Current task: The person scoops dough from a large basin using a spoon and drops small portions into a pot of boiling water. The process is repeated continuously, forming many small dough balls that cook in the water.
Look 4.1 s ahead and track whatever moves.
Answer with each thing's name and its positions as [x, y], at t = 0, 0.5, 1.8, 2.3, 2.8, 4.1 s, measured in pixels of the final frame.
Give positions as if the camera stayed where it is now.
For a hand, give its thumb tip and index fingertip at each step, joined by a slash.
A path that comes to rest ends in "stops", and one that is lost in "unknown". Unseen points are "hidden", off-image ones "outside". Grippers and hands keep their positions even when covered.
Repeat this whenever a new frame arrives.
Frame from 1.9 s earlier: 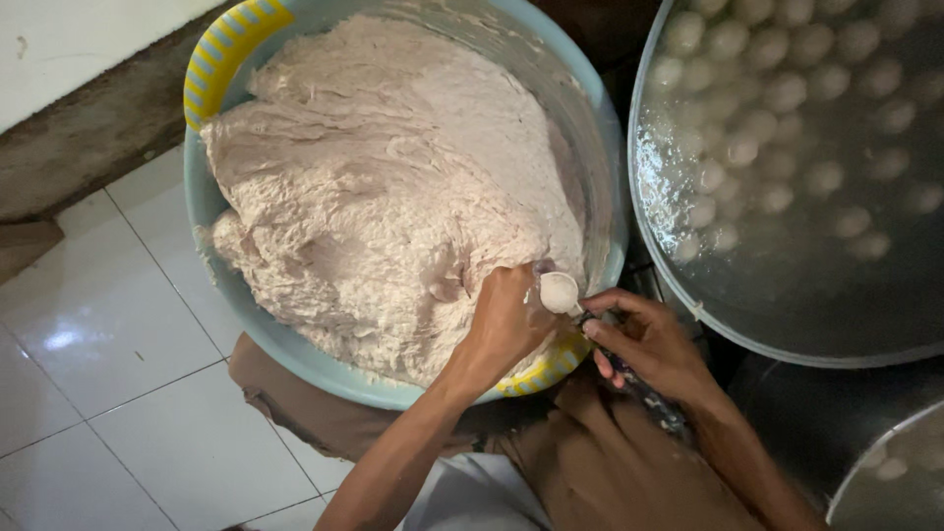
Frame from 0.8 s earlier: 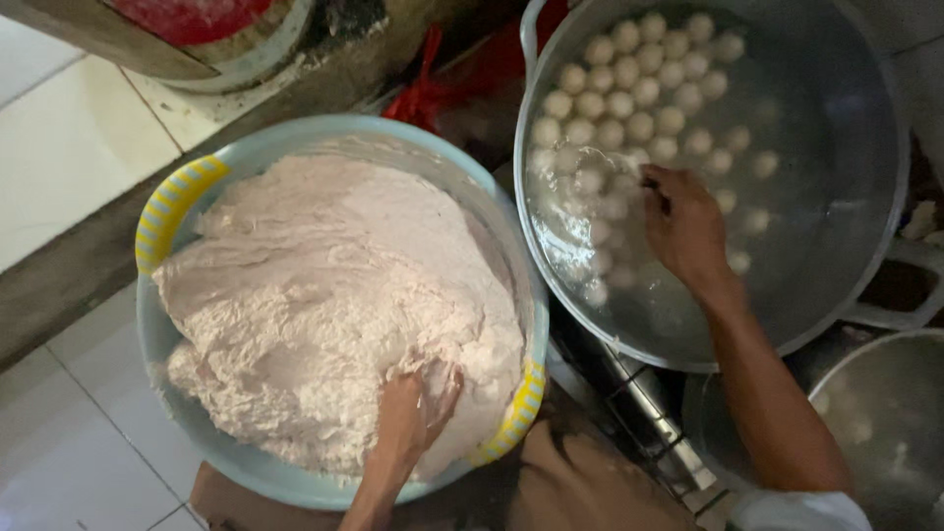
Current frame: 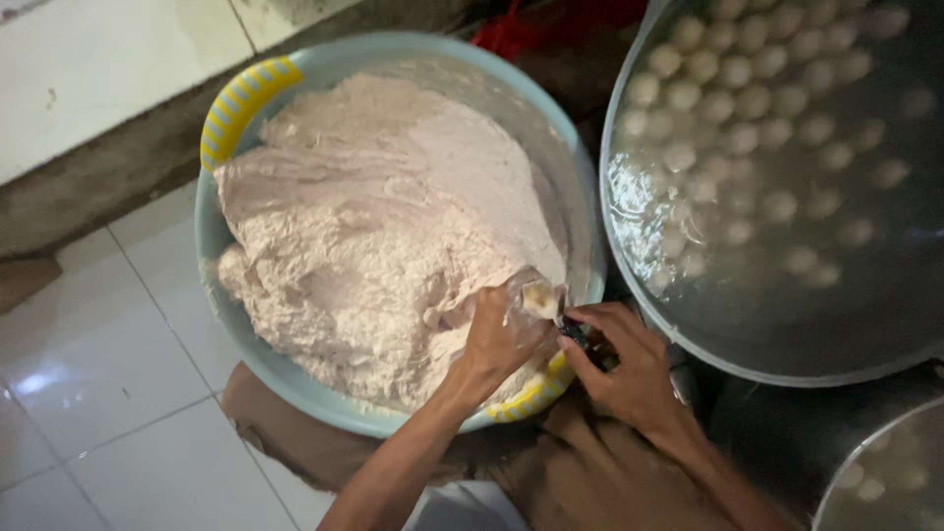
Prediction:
small scoop spoon with black handle: [572, 330] [586, 351] [590, 316] [587, 350] [695, 273] [587, 345]
left hand: [559, 304]/[551, 295] [545, 325]/[539, 306] [557, 297]/[551, 285] [551, 328]/[542, 304] [498, 323]/[500, 307] [558, 322]/[554, 300]
right hand: [570, 339]/[577, 309] [574, 342]/[565, 334] [586, 325]/[596, 293] [576, 345]/[565, 331] [697, 282]/[689, 274] [583, 335]/[570, 327]

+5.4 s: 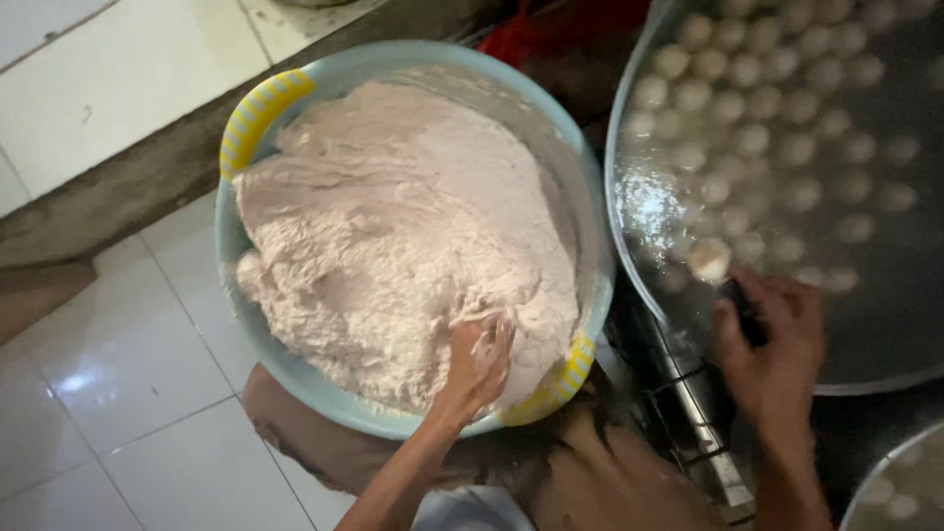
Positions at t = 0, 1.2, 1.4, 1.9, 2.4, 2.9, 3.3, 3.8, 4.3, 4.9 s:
small scoop spoon with black handle: [735, 295] [590, 397] [608, 376] [803, 266] [585, 341] [587, 384] [655, 345] [779, 273] [576, 349] [587, 393]
left hand: [514, 327]/[509, 326] [517, 349]/[512, 336] [515, 342]/[503, 324] [514, 351]/[501, 331] [569, 314]/[555, 313] [545, 348]/[530, 330] [505, 343]/[503, 319] [506, 340]/[501, 330] [566, 320]/[554, 315] [539, 345]/[525, 331]
right hand: [716, 306]/[730, 273] [575, 386]/[569, 378] [614, 367]/[602, 361] [793, 274]/[812, 251] [588, 354]/[595, 319] [582, 372]/[570, 363] [666, 337]/[650, 326] [761, 280]/[772, 251] [578, 363]/[582, 334] [580, 377]/[569, 371]

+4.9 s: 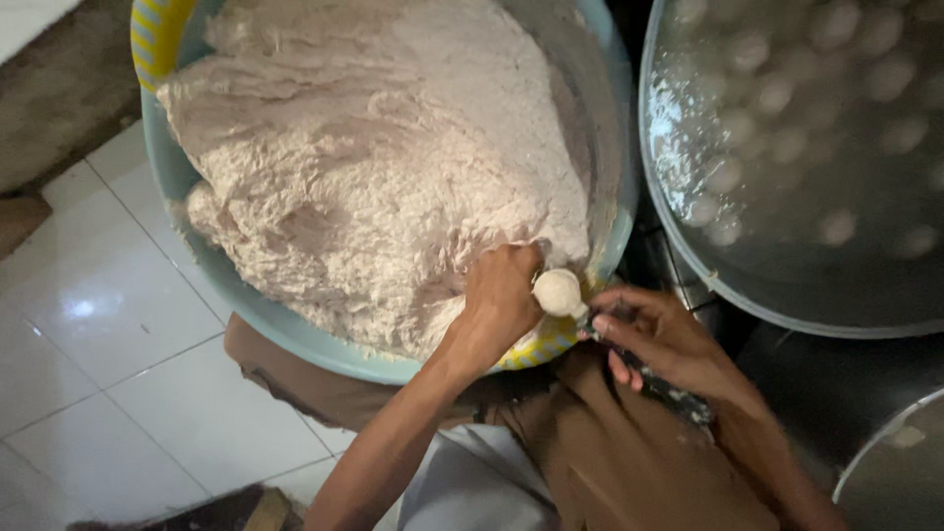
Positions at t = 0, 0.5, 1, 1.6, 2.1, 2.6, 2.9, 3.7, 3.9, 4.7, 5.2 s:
small scoop spoon with black handle: [608, 339] [868, 131] [780, 184] [617, 294] [630, 322] [823, 197] [729, 245] [609, 284] [622, 255] [605, 280] [613, 295]
left hand: [553, 286]/[537, 270] [505, 282]/[497, 277] [527, 253]/[530, 246] [590, 263]/[582, 246] [555, 269]/[543, 241] [526, 286]/[513, 265] [537, 247]/[537, 218] [576, 262]/[572, 239] [561, 269]/[542, 240] [579, 258]/[574, 247] [577, 269]/[565, 253]
right hand: [601, 323]/[587, 314] [855, 136]/[846, 128] [765, 195]/[782, 162] [609, 295]/[603, 276] [624, 290]/[605, 283] [825, 208]/[834, 177] [724, 255]/[738, 213] [606, 281]/[593, 268] [621, 272]/[621, 240] [600, 292]/[611, 257] [602, 289]/[592, 278]

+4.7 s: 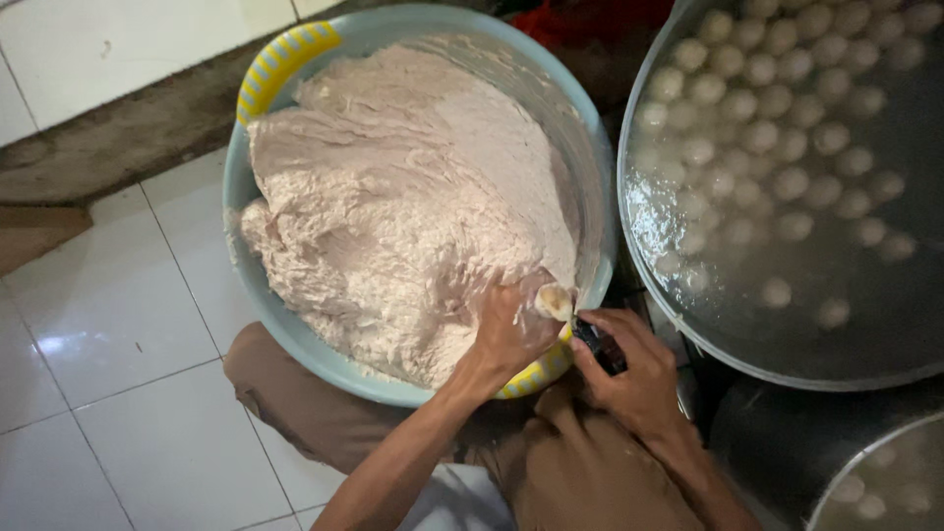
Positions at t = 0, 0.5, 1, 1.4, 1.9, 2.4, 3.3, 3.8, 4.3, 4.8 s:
small scoop spoon with black handle: [584, 330] [592, 352] [621, 361] [797, 286] [853, 277] [865, 162] [599, 300] [596, 334] [612, 319] [572, 325]
left hand: [563, 310]/[559, 300] [561, 324]/[552, 309] [533, 310]/[518, 297] [493, 243]/[480, 241] [405, 168]/[385, 186] [479, 290]/[476, 277] [552, 285]/[549, 281] [568, 308]/[566, 287] [504, 323]/[489, 295] [554, 298]/[541, 291]
right hand: [580, 341]/[590, 310] [582, 344]/[575, 335] [622, 347]/[609, 335] [788, 293]/[797, 272] [846, 276]/[859, 257] [868, 164]/[875, 160] [594, 315]/[602, 281] [587, 338]/[581, 318] [601, 332]/[606, 297] [567, 337]/[576, 304]

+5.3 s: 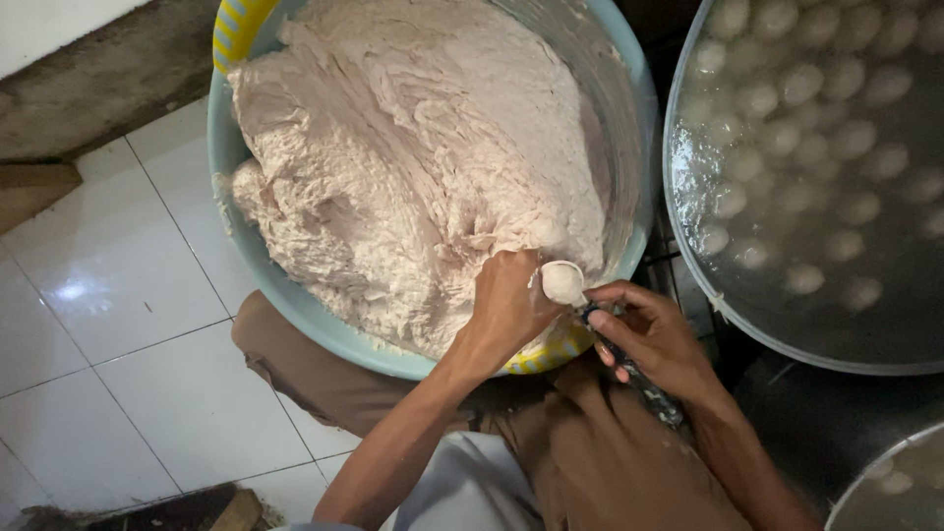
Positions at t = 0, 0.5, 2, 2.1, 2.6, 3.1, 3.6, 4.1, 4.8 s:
small scoop spoon with black handle: [605, 332] [632, 308] [603, 307] [606, 313] [644, 310] [825, 193] [599, 294] [606, 325] [803, 231]
left hand: [567, 293]/[560, 274] [440, 250]/[431, 245] [578, 280]/[572, 256] [575, 290]/[568, 262] [527, 272]/[515, 252] [520, 277]/[510, 266] [573, 264]/[565, 255] [566, 291]/[554, 276] [500, 279]/[488, 268]
right hand: [595, 320]/[584, 304] [644, 300]/[626, 289] [595, 316]/[595, 289] [596, 316]/[591, 296] [655, 305]/[640, 289] [818, 210]/[833, 177] [596, 304]/[606, 269] [601, 313]/[590, 301] [792, 235]/[795, 214]

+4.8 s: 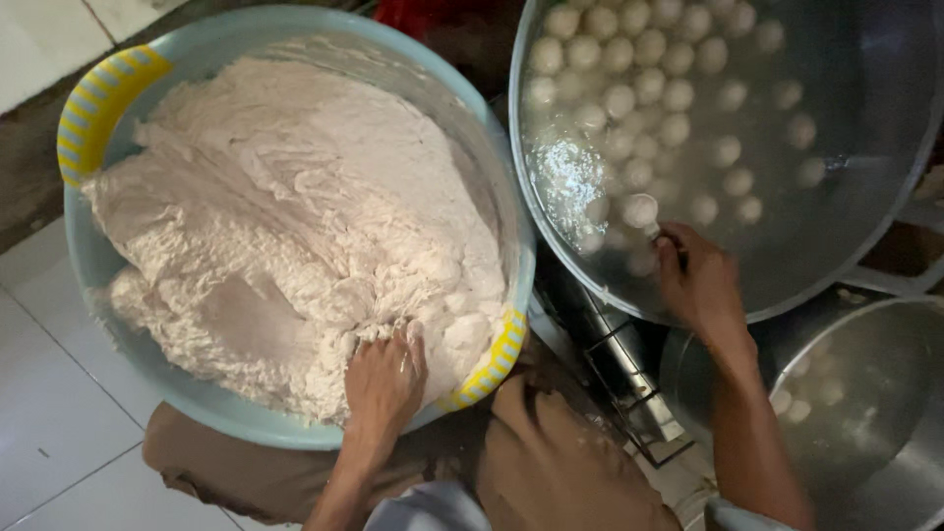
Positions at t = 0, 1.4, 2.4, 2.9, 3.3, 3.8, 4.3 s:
small scoop spoon with black handle: [665, 239] [520, 364] [621, 266] [499, 333] [517, 361] [613, 224] [612, 219]
left hand: [416, 339]/[404, 329] [478, 337]/[462, 321] [447, 324]/[444, 311] [473, 310]/[467, 299] [473, 336]/[466, 323] [429, 328]/[418, 313] [443, 328]/[434, 311]
right hand: [657, 244]/[656, 225] [511, 346]/[503, 341] [612, 279]/[617, 248] [502, 348]/[499, 318] [505, 349]/[499, 345] [603, 234]/[597, 222] [600, 233]/[603, 200]

